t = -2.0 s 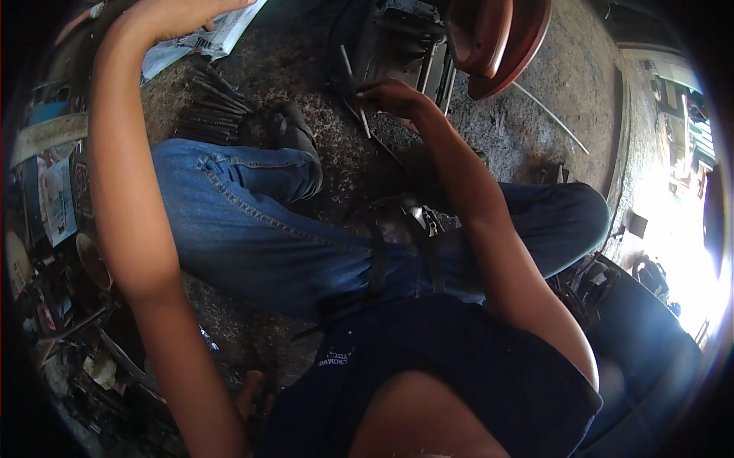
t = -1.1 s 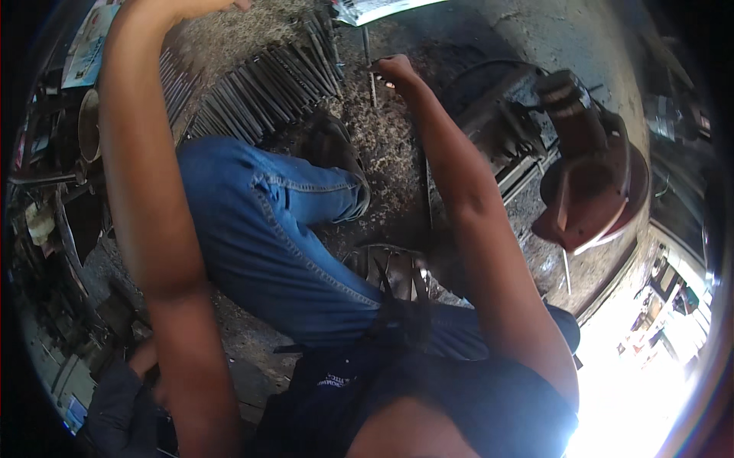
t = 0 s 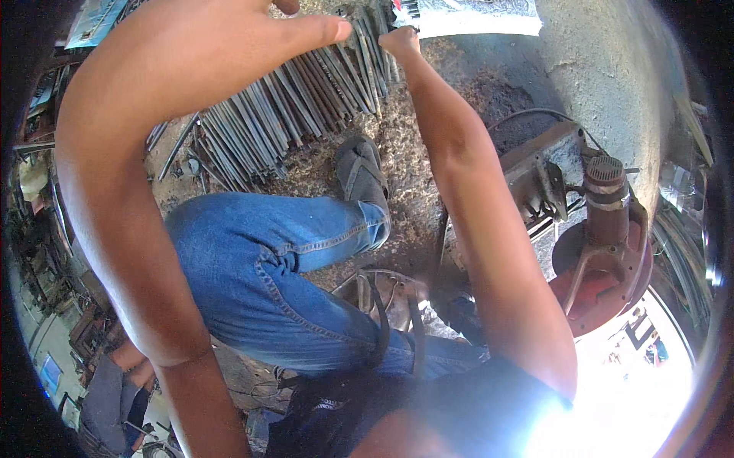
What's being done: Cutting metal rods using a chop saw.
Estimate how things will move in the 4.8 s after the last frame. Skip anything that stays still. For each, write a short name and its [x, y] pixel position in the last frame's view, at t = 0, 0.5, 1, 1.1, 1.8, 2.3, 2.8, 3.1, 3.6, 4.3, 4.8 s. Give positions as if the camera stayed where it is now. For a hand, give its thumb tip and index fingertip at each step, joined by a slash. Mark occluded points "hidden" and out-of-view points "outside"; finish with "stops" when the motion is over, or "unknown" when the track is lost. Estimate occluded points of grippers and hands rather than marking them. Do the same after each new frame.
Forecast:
short cut metal rod: [388, 46] [393, 63] [387, 60] stops
left hand: [357, 31]/outside [367, 50]/outside [370, 44]/outside [368, 52]/outside [450, 35]/outside [588, 164]/[577, 97] [627, 296]/[627, 258] [609, 292]/[603, 260] [611, 289]/[614, 251] [609, 309]/[599, 279] [587, 317]/[598, 281]
right hand: [385, 40]/[395, 36] [391, 61]/[399, 60] [396, 48]/[399, 39] [395, 48]/[398, 40] [371, 165]/[376, 154] [458, 279]/[456, 278] [529, 261]/[526, 255] [543, 252]/[540, 248] [544, 246]/[550, 239] [540, 257]/[550, 254] [461, 247]/[462, 243]

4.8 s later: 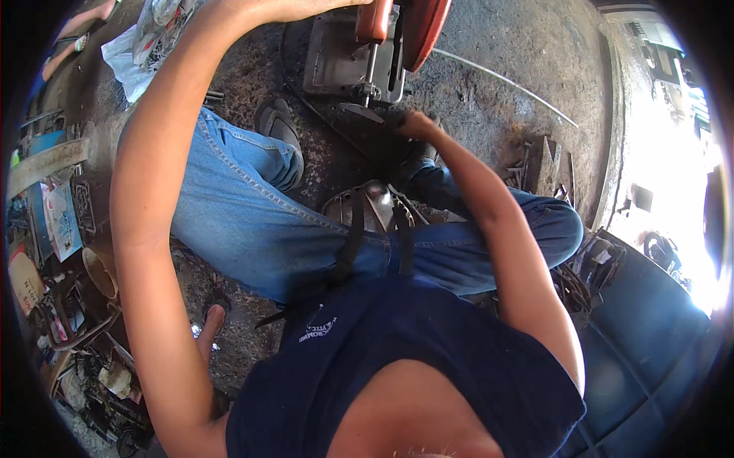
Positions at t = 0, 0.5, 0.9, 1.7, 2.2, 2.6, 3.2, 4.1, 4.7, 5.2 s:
metal vise crank handle: [362, 112] [376, 111] [381, 111] [334, 93] [359, 94] [377, 107] stops
right hand: [399, 131]/[402, 128] [404, 141]/[401, 132] [417, 149]/[416, 141] [399, 34]/[397, 38] [372, 93]/[374, 91] [402, 157]/[405, 157] [487, 72]/[483, 71] unknown

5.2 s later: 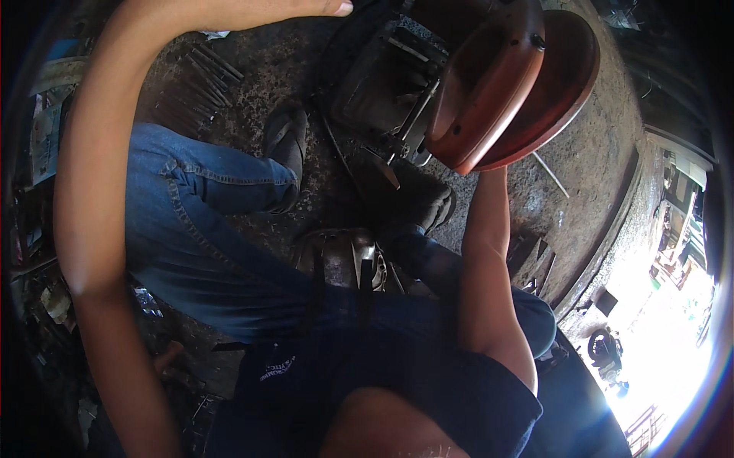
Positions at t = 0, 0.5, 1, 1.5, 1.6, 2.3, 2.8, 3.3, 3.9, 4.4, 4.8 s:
long metal rod: hidden hidden hidden hidden hidden hidden hidden [546, 166] [536, 169] [538, 167] [525, 167]

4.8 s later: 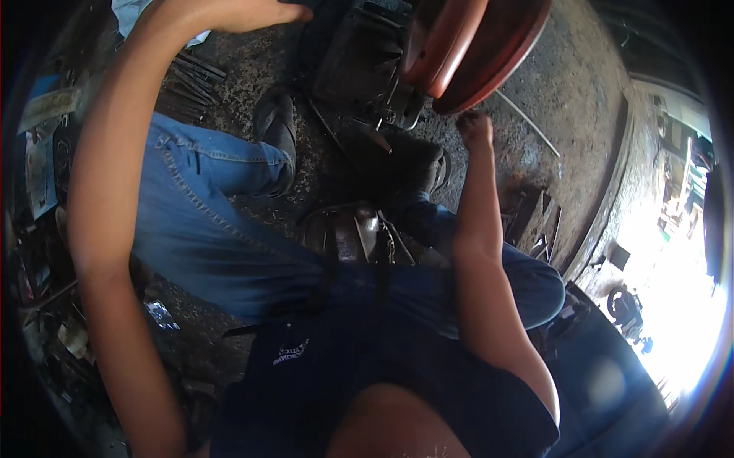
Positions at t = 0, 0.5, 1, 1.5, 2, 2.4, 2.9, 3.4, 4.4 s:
metal vise crank handle: [376, 137] [319, 162] [313, 162] [314, 150] [319, 147] [312, 158] [303, 151] [295, 156] [286, 153]
left hand: [251, 40]/[225, 32] [300, 19]/[282, 3] [215, 22]/[200, 8] [197, 33]/[182, 15] [203, 32]/[187, 9] [208, 34]/[194, 8] unknown
right hand: [431, 111]/[427, 108] [331, 139]/[329, 134] [328, 137]/[328, 137] [330, 138]/[341, 134] [349, 140]/[342, 142] [328, 135]/[331, 133] [345, 140]/[336, 137] [340, 134]/[334, 132] [347, 130]/[335, 133]

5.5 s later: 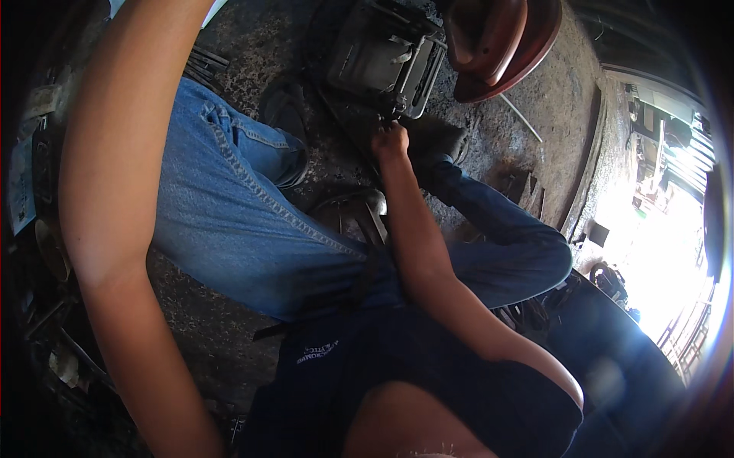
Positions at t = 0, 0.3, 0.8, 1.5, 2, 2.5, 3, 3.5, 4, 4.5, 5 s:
metal vise crank handle: [389, 117] [389, 116] [397, 120] [400, 123] [389, 125] [396, 122] [386, 131] [392, 113] stops
left hand: outside outside outside [421, 213]/[420, 182] [398, 199]/[392, 177] [403, 203]/[398, 180] [396, 189]/[387, 163] [370, 151]/[346, 141] [370, 144]/[350, 134] [363, 148]/[343, 136] [319, 155]/[309, 141]
right hand: [392, 117]/[390, 114] [390, 113]/[386, 114] [389, 109]/[381, 107] [374, 98]/[372, 96] [371, 103]/[367, 101] [365, 110]/[362, 106] [393, 107]/[388, 103] [472, 97]/[467, 95] [482, 85]/[471, 80] [481, 83]/[471, 76] [441, 106]/[446, 110]

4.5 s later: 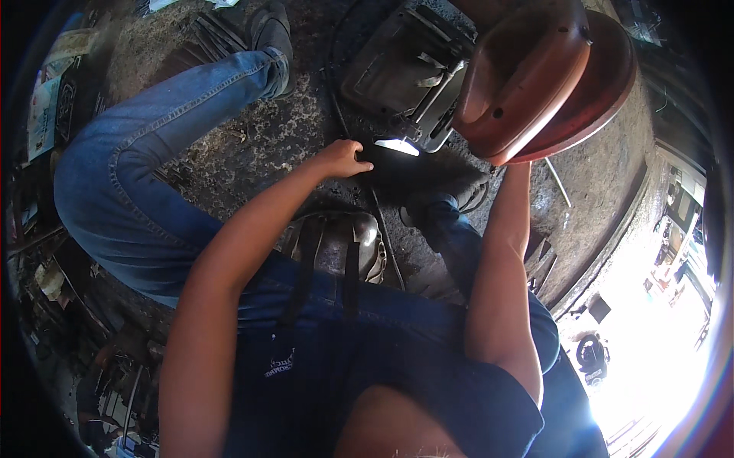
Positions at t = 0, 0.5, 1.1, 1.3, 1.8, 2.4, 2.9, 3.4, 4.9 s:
long metal rod: [550, 167] [535, 172] stops
metal vise crank handle: [398, 147] [398, 147] [386, 150] hidden hidden hidden hidden hidden [403, 171]
left hand: [371, 168]/[356, 149] [323, 164]/[318, 146] [306, 108]/[305, 95] [314, 202]/[315, 190] [302, 204]/[317, 183] [313, 207]/[332, 183] [317, 209]/[334, 185] [309, 208]/[323, 188] [573, 56]/[538, 32]
right hand: [525, 130]/[517, 119] [475, 142]/[479, 148] [417, 133]/[397, 122] [388, 141]/[421, 142] [411, 140]/[397, 129] [407, 143]/[401, 133] [404, 147]/[401, 136] [403, 147]/[404, 137] [648, 48]/[658, 52]

